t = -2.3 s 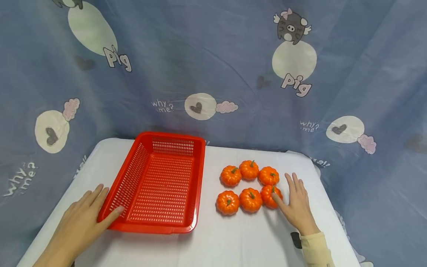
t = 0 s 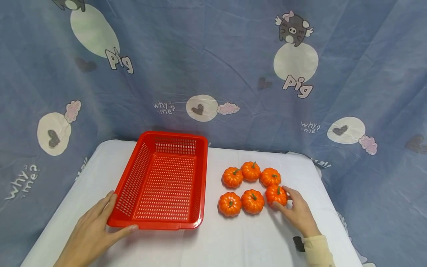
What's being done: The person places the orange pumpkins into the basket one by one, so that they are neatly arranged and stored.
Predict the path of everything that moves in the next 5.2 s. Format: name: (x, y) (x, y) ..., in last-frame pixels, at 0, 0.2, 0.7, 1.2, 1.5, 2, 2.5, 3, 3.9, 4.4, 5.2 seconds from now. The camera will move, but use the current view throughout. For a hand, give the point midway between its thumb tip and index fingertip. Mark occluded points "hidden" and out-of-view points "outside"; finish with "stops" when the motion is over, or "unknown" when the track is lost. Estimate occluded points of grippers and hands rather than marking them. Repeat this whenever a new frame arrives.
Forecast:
small orange pumpkin: (276, 196) (277, 194) (270, 189) (259, 185) (255, 184) (244, 178) (229, 177) (216, 177) (182, 171) (164, 162) (149, 169)
right hand: (270, 193) (272, 192) (265, 188) (254, 184) (250, 182) (239, 178) (224, 177) (211, 178) (178, 170) (161, 162) (145, 168)

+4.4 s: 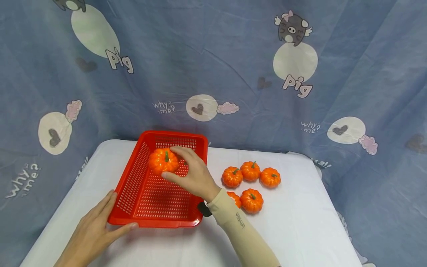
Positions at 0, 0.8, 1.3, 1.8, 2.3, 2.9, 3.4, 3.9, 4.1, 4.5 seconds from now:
small orange pumpkin: (163, 162) (149, 168) (145, 191) (144, 200) stops
right hand: (160, 161) (145, 167) (138, 189) (138, 198) (139, 199) (137, 193) (140, 188) (151, 188) (159, 188) (176, 188)

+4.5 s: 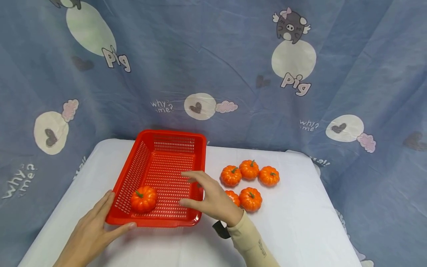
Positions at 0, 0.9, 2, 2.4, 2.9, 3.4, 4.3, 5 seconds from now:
small orange pumpkin: (250, 200) (250, 200) (250, 200) (250, 200) (250, 199) (250, 199) (254, 194) (241, 185)
right hand: (174, 187) (213, 189) (246, 195) (247, 195) (245, 197) (245, 197) (250, 193) (237, 185)

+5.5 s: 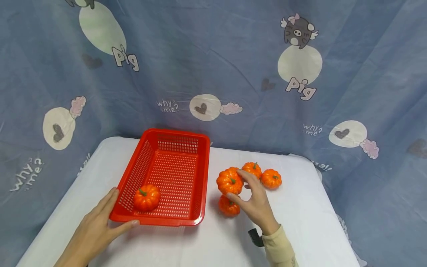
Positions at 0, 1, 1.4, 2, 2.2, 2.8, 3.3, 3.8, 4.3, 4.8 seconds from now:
small orange pumpkin: (230, 182) (201, 180) (192, 182) (185, 179) (183, 181) (176, 192) (174, 200) stops
right hand: (225, 182) (197, 179) (187, 180) (180, 178) (178, 178) (169, 190) (167, 197) (166, 196) (165, 194) (171, 187)

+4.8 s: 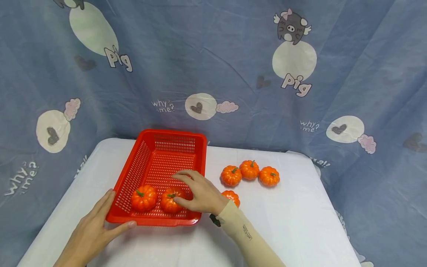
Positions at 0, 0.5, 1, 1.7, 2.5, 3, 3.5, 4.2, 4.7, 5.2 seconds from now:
small orange pumpkin: (230, 200) (230, 200) (230, 200) (227, 201) (226, 196) (226, 190) (220, 183) (201, 179) (188, 176) (171, 170)
right hand: (168, 187) (195, 187) (216, 191) (220, 201) (220, 196) (221, 189) (215, 183) (196, 179) (180, 176) (164, 169)

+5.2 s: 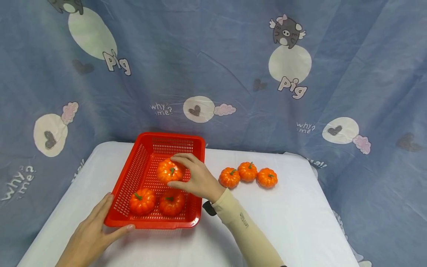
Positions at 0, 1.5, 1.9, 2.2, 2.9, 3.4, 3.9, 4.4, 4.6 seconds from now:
small orange pumpkin: (171, 171) (151, 175) stops
right hand: (163, 171) (144, 174) (145, 176) (144, 176) (145, 176) (150, 172) (162, 164) (181, 157) (193, 157)

